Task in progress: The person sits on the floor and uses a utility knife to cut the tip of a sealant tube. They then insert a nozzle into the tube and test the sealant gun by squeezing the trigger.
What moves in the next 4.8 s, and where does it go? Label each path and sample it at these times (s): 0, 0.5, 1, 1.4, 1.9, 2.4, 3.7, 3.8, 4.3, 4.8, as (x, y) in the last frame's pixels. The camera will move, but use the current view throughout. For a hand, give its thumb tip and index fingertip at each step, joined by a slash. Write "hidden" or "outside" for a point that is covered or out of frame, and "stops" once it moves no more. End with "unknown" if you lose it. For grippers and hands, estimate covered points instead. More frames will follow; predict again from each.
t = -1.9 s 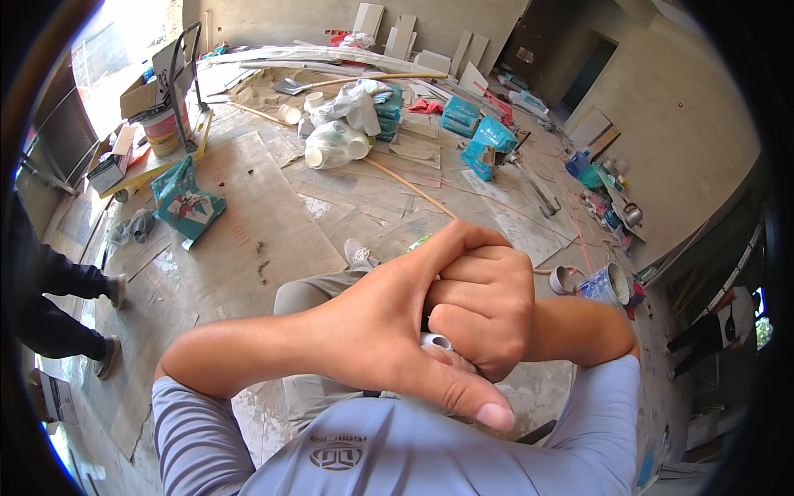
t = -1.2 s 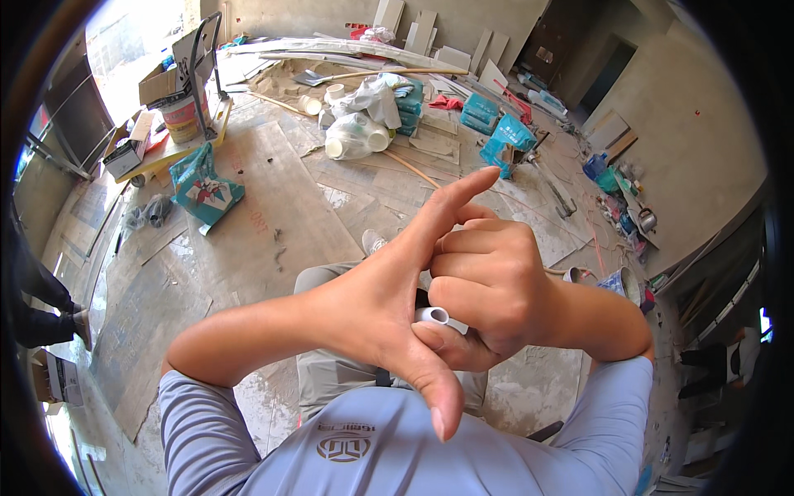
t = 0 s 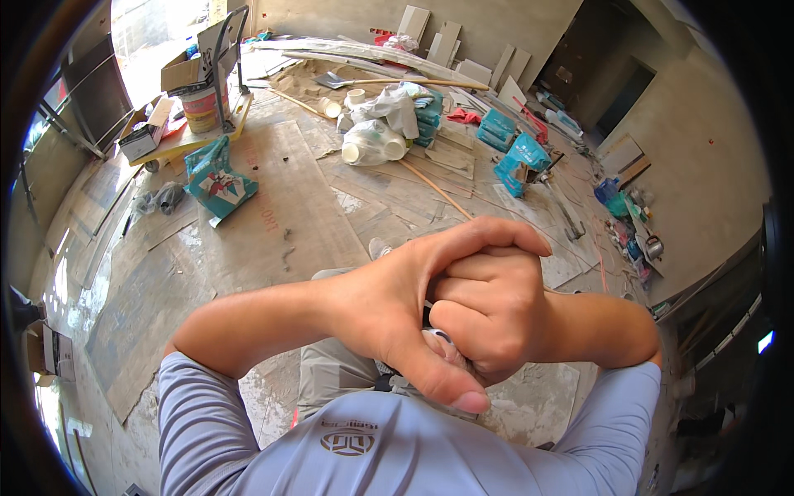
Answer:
black sealant gun with white nozzle: (435, 332) (431, 289) (436, 284) (449, 284) (459, 306) (442, 331) (450, 297) (451, 298) (454, 313) (455, 315)
left hand: (460, 422)/(532, 239) (445, 399)/(509, 184) (444, 404)/(495, 181) (465, 399)/(497, 187) (484, 411)/(511, 222) (458, 429)/(519, 242) (418, 419)/(503, 186) (419, 421)/(504, 187) (472, 406)/(524, 232) (482, 396)/(517, 231)
right hand: (422, 340)/(450, 325) (415, 308)/(448, 286) (432, 297)/(458, 284) (447, 298)/(471, 287) (450, 322)/(473, 307) (434, 339)/(463, 320) (441, 309)/(466, 297) (440, 308)/(466, 296) (433, 319)/(464, 301) (434, 318)/(462, 299)

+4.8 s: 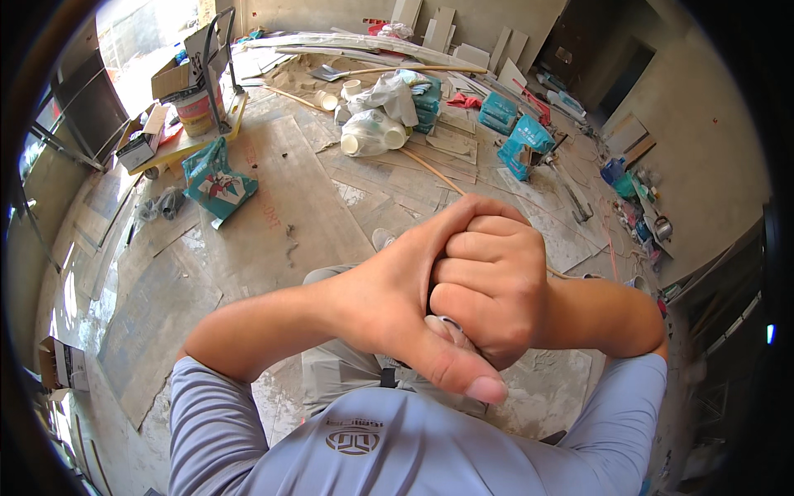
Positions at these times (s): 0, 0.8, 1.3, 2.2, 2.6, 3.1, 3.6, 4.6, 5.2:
black sealant gun with white nozzle: (444, 320) (451, 302) (450, 316) (421, 288) (407, 277) (460, 349) (448, 336) (431, 222) (430, 214)
left hand: (473, 409)/(513, 222) (461, 435)/(517, 197) (457, 428)/(514, 192) (422, 409)/(484, 181) (454, 276)/(452, 189) (411, 239)/(440, 162) (437, 184)/(449, 147) (448, 255)/(434, 203) (442, 251)/(420, 191)
right hand: (420, 324)/(453, 301) (441, 321)/(467, 297) (441, 330)/(466, 307) (419, 312)/(443, 287) (392, 290)/(417, 273) (355, 233)/(373, 225) (374, 179)/(390, 173) (461, 159)/(445, 135) (450, 166)/(441, 144)

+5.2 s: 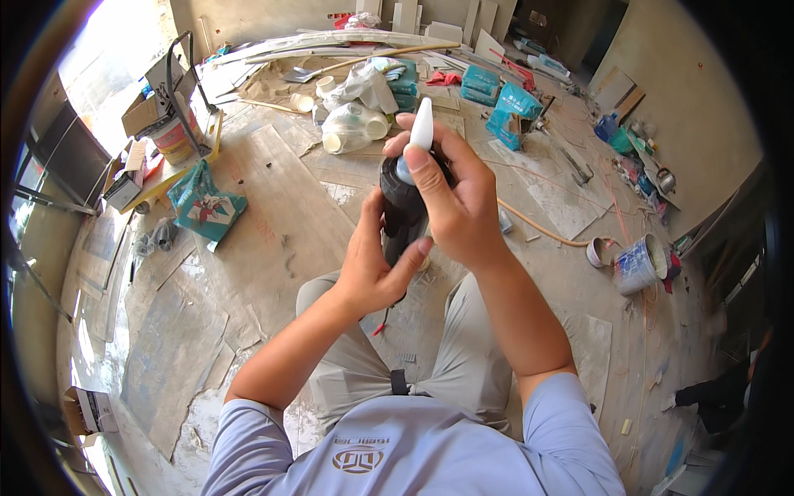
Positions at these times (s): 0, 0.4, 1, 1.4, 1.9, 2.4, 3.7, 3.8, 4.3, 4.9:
black sealant gun with white nozzle: (403, 211) (416, 216) (436, 216) (441, 217) (439, 220) (420, 237) (375, 230) (374, 230) (366, 210) (395, 225)
left hand: (428, 247)/(393, 185) (438, 245)/(400, 187) (442, 255)/(422, 206) (447, 259)/(420, 206) (447, 264)/(417, 210) (435, 284)/(430, 227) (384, 269)/(400, 220) (383, 268)/(397, 223) (386, 246)/(387, 218) (349, 217)/(373, 156)
right hand: (411, 154)/(400, 130) (437, 153)/(406, 124) (493, 148)/(432, 116) (504, 150)/(432, 114) (497, 158)/(429, 145) (414, 231)/(419, 173) (378, 247)/(394, 174) (376, 245)/(392, 171) (366, 238)/(397, 158) (389, 223)/(433, 156)

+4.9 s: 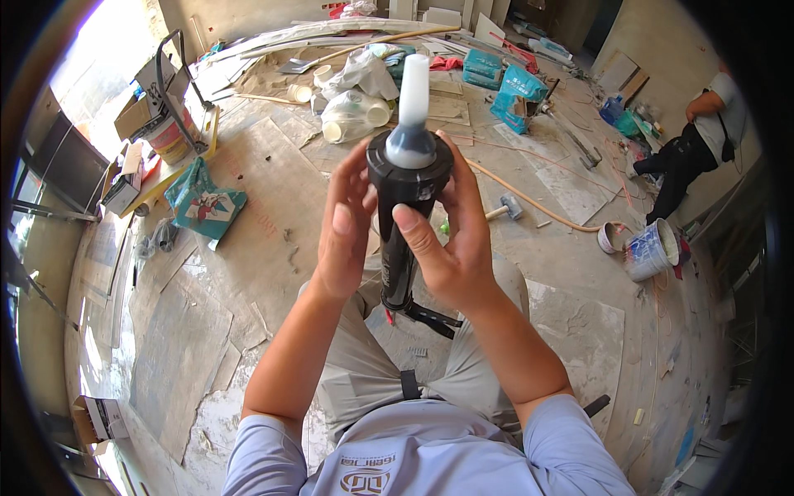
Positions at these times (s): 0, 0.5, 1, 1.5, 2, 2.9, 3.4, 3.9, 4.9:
black sealant gun with white nozzle: (402, 217) (411, 216) (406, 199) (396, 205) (408, 190) (379, 184) (305, 190) (341, 197) (433, 219)
yellow utility knife: hidden hidden hidden (510, 392) (510, 392) (510, 392) (510, 392) (504, 382) (592, 261)
left hand: (347, 210)/(374, 139) (433, 75)/(443, 60) (381, 41)/(424, 83) (327, 41)/(333, 94) (349, 32)/(363, 78) (340, 17)/(355, 35) (287, 8)/(287, 14) (330, 10)/(319, 22) (402, 82)/(441, 130)
right hand: (395, 215)/(443, 136) (404, 207)/(427, 149) (379, 239)/(407, 186) (530, 271)/(538, 265) (530, 377)/(529, 380) (513, 379)/(526, 379) (517, 390)/(518, 395) (495, 389)/(501, 391) (596, 251)/(580, 237)

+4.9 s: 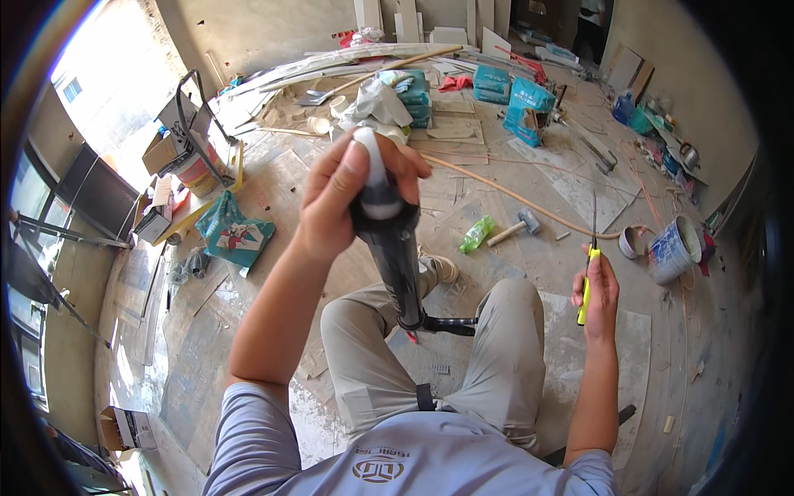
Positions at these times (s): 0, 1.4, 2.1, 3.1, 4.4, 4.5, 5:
black sealant gun with white nozzle: (395, 248) (395, 276) (395, 271) (393, 281) stops
yellow utility knife: (589, 270) (456, 261) (459, 249) (458, 266) (463, 265) stops
left hand: (353, 143)/(401, 172) (443, 285)/(429, 250) (447, 272)/(430, 247) (440, 277)/(430, 251) (440, 272)/(431, 249) stops
right hand: (596, 259)/(581, 247) (474, 306)/(476, 208) (481, 293)/(483, 208) (477, 309)/(483, 220) (482, 305)/(492, 218) stops

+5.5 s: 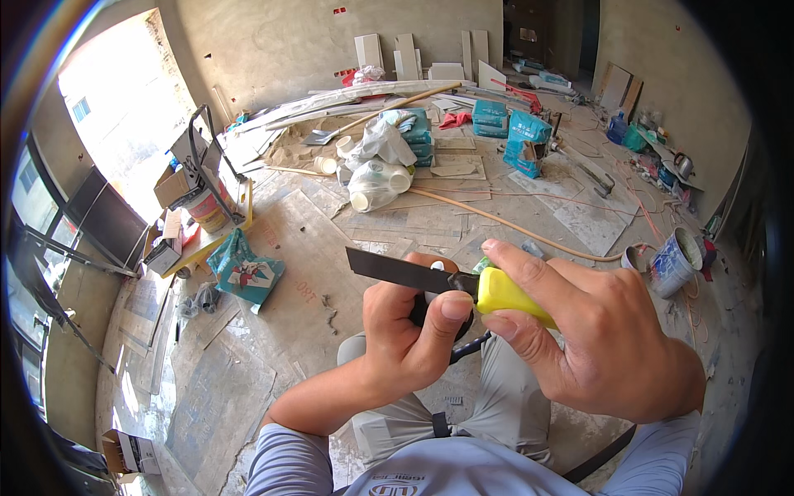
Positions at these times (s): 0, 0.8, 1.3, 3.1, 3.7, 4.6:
black sealant gun with white nozzle: (424, 309) (425, 308) (425, 306) (427, 299) (427, 298) (409, 291)
yellow utility knife: (494, 290) (495, 289) (495, 287) (496, 278) (552, 232) (577, 247)
left hand: (469, 299)/(454, 283) (470, 296)/(456, 281) (467, 293)/(456, 279) (469, 278)/(453, 281) (453, 247)/(439, 249) (409, 214)/(420, 222)
right hand: (502, 328)/(506, 250) (504, 326)/(508, 248) (504, 326)/(512, 245) (504, 315)/(515, 237) (556, 255)/(556, 192) (579, 259)/(571, 209)

